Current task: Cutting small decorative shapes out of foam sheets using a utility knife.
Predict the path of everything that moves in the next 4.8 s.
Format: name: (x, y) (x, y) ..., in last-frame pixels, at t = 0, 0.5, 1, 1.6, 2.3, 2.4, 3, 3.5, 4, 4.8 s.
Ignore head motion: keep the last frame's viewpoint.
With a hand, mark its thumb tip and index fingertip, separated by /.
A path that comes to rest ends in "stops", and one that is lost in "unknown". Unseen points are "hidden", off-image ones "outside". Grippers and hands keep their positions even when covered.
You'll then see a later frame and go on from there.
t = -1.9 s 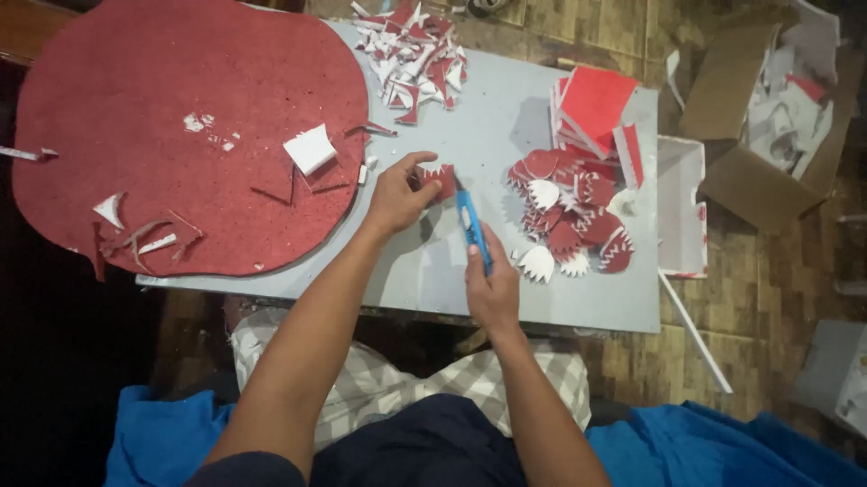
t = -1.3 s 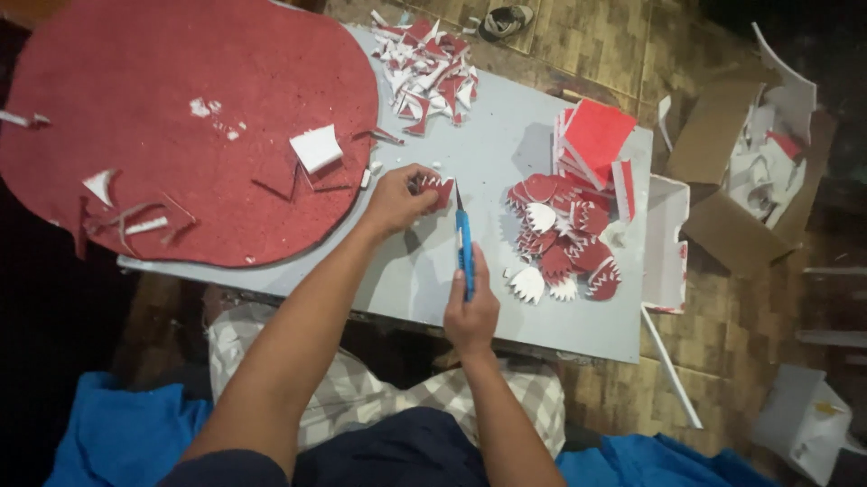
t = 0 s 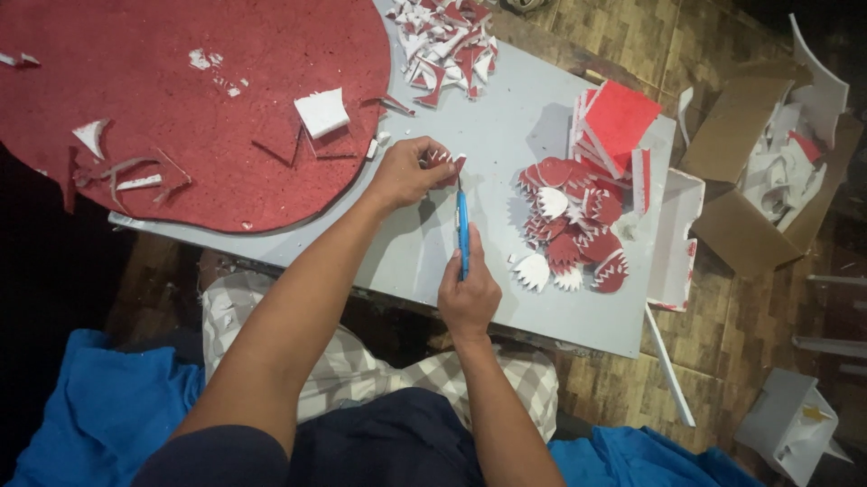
blue utility knife: (463, 227) (467, 222) (471, 220) (472, 205) (490, 210) (491, 211) (478, 209) (480, 209) (472, 195) (474, 213)
right hand: (460, 253)/(472, 223) (465, 250)/(476, 218) (472, 250)/(481, 212) (471, 234)/(480, 199) (489, 245)/(502, 208) (488, 246)/(500, 212) (478, 237)/(486, 207) (482, 238)/(487, 207) (477, 219)/(479, 194) (470, 244)/(487, 210)

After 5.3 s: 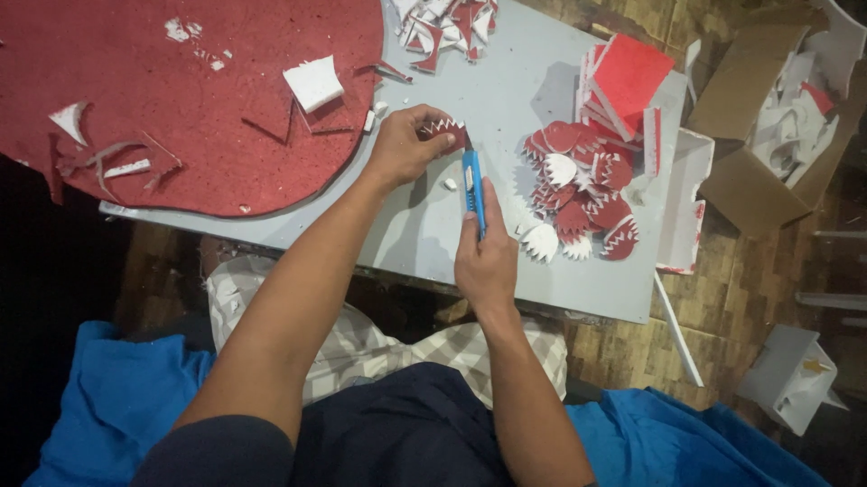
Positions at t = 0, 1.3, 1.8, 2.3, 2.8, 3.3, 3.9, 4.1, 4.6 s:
blue utility knife: (473, 183) (468, 173) (468, 184) (462, 171) (486, 161) (474, 165) (465, 167) (463, 168) (465, 175)
small red foam piece with zigzag edge: (446, 134) (447, 137) (448, 136) (443, 134) (473, 119) (451, 122) (442, 128) stops
left hand: (448, 142)/(448, 123) (449, 148)/(453, 131) (449, 143)/(450, 127) (448, 145)/(450, 130) (436, 152)/(441, 131) (427, 166)/(423, 129) (449, 139)/(444, 124) (445, 137)/(442, 127) (441, 136)/(439, 123)
right hand: (470, 215)/(483, 178) (467, 205)/(476, 167) (468, 215)/(477, 179) (460, 203)/(472, 169) (482, 187)/(499, 150) (468, 198)/(482, 157) (459, 201)/(473, 167) (462, 200)/(473, 166) (468, 207)/(478, 171)

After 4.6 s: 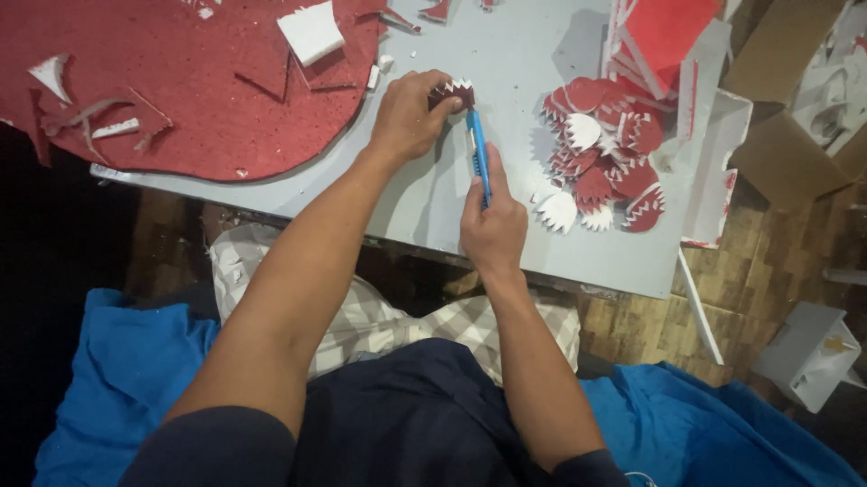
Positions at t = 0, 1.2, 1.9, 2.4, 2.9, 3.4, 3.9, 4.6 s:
blue utility knife: (478, 149) (477, 144) (478, 145) (477, 151) (477, 142) (469, 166) (471, 148) (477, 144)
small red foam piece with zigzag edge: (454, 96) (452, 97) (450, 91) (450, 97) (452, 86) (448, 114) (447, 93) (449, 88)
left hand: (452, 104)/(450, 89) (444, 113)/(449, 84) (450, 103)/(449, 78) (451, 107)/(453, 84) (452, 96)/(451, 77) (446, 124)/(450, 105) (449, 103)/(450, 86) (452, 100)/(451, 77)
right hand: (480, 185)/(493, 145) (478, 180)/(489, 141) (474, 177)/(485, 137) (476, 180)/(486, 142) (473, 173)/(484, 133) (467, 203)/(482, 165) (470, 179)/(481, 141) (473, 176)/(484, 139)

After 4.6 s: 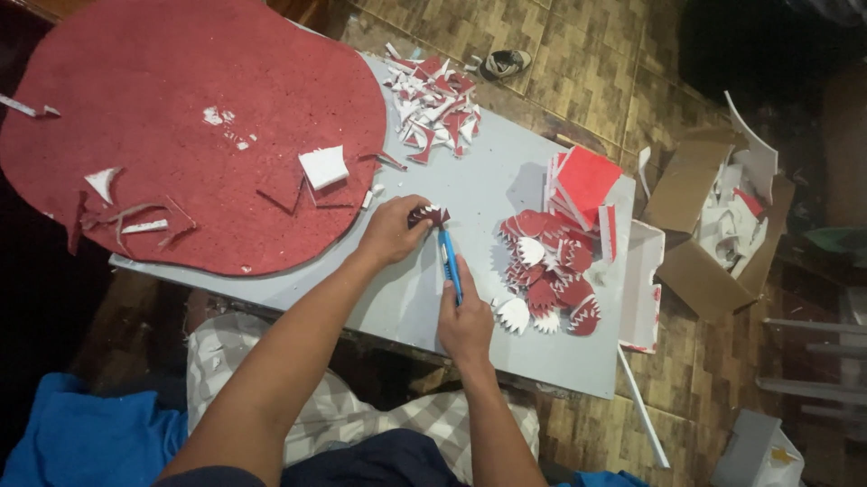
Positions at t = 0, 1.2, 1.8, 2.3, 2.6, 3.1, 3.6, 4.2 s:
blue utility knife: (450, 260) (445, 261) (471, 294) (464, 270) (455, 265) (454, 266) (451, 274) (438, 287)
right hand: (447, 285)/(455, 255) (442, 287)/(452, 257) (468, 326)/(481, 296) (464, 298)/(471, 270) (456, 293)/(465, 265) (454, 291)/(462, 263) (448, 299)/(455, 270) (433, 316)/(444, 288)

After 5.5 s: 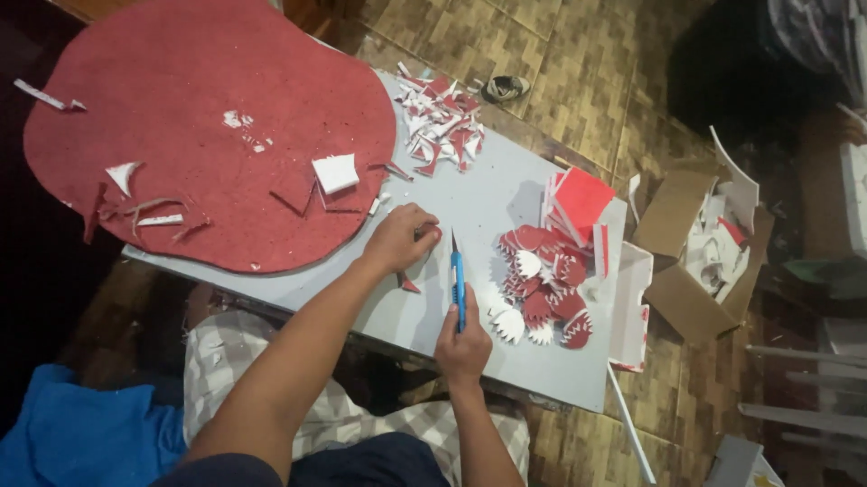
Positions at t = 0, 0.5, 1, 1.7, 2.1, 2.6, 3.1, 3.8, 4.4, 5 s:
blue utility knife: (458, 281) (451, 283) (451, 284) (451, 280) (468, 313) (470, 233) (472, 225) (475, 275) (460, 283) (449, 282)
left hand: (435, 236)/(437, 226) (429, 238)/(435, 234) (429, 239)/(436, 234) (431, 239)/(438, 233) (427, 233)/(434, 223) (430, 263)/(447, 226) (439, 256)/(446, 216) (442, 244)/(432, 219) (436, 242)/(437, 226) (436, 241)/(438, 236)
right hand: (455, 307)/(466, 283) (450, 308)/(457, 284) (450, 308)/(458, 284) (448, 304)/(455, 279) (466, 344)/(474, 320) (471, 260)/(477, 242) (473, 251)/(480, 232) (469, 302)/(483, 280) (456, 308)/(471, 278) (449, 307)/(459, 280)

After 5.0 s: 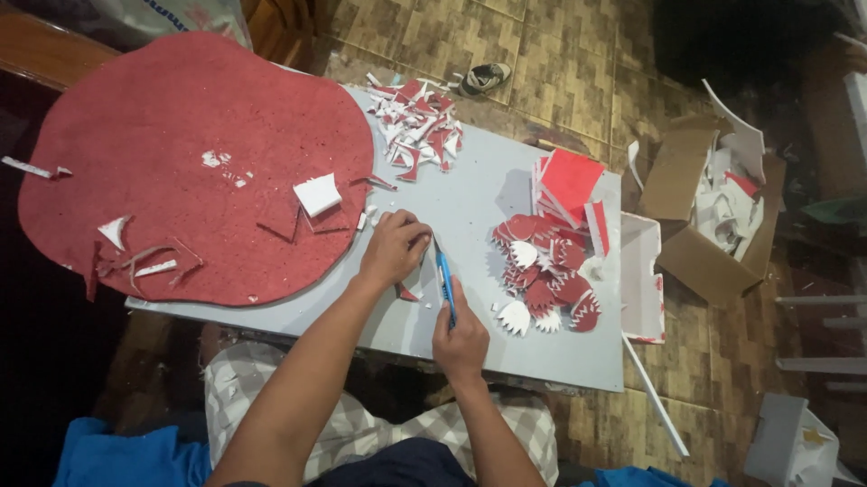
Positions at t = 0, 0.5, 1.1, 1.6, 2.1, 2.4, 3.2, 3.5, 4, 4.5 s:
blue utility knife: (444, 280) (442, 279) (440, 274) (454, 307) (447, 285) (445, 282) (476, 274) (481, 269) (513, 280) (463, 261)
small red foam piece with zigzag edge: (420, 239) (419, 241) (420, 241) (419, 242) (421, 245) (421, 245) (425, 245) (423, 260) (513, 228) hidden
left hand: (427, 240)/(429, 235) (426, 240)/(429, 235) (425, 240)/(428, 235) (420, 240)/(427, 231) (423, 240)/(428, 234) (423, 240)/(428, 235) (434, 269)/(431, 226) (426, 276)/(433, 248) (508, 254)/(514, 218) (251, 364)/(232, 367)
right hand: (447, 305)/(455, 277) (446, 305)/(452, 275) (442, 296)/(448, 266) (456, 335)/(465, 306) (449, 308)/(456, 279) (447, 306)/(453, 276) (478, 299)/(478, 282) (484, 294)/(484, 277) (504, 304)/(516, 287) (449, 279)/(445, 286)

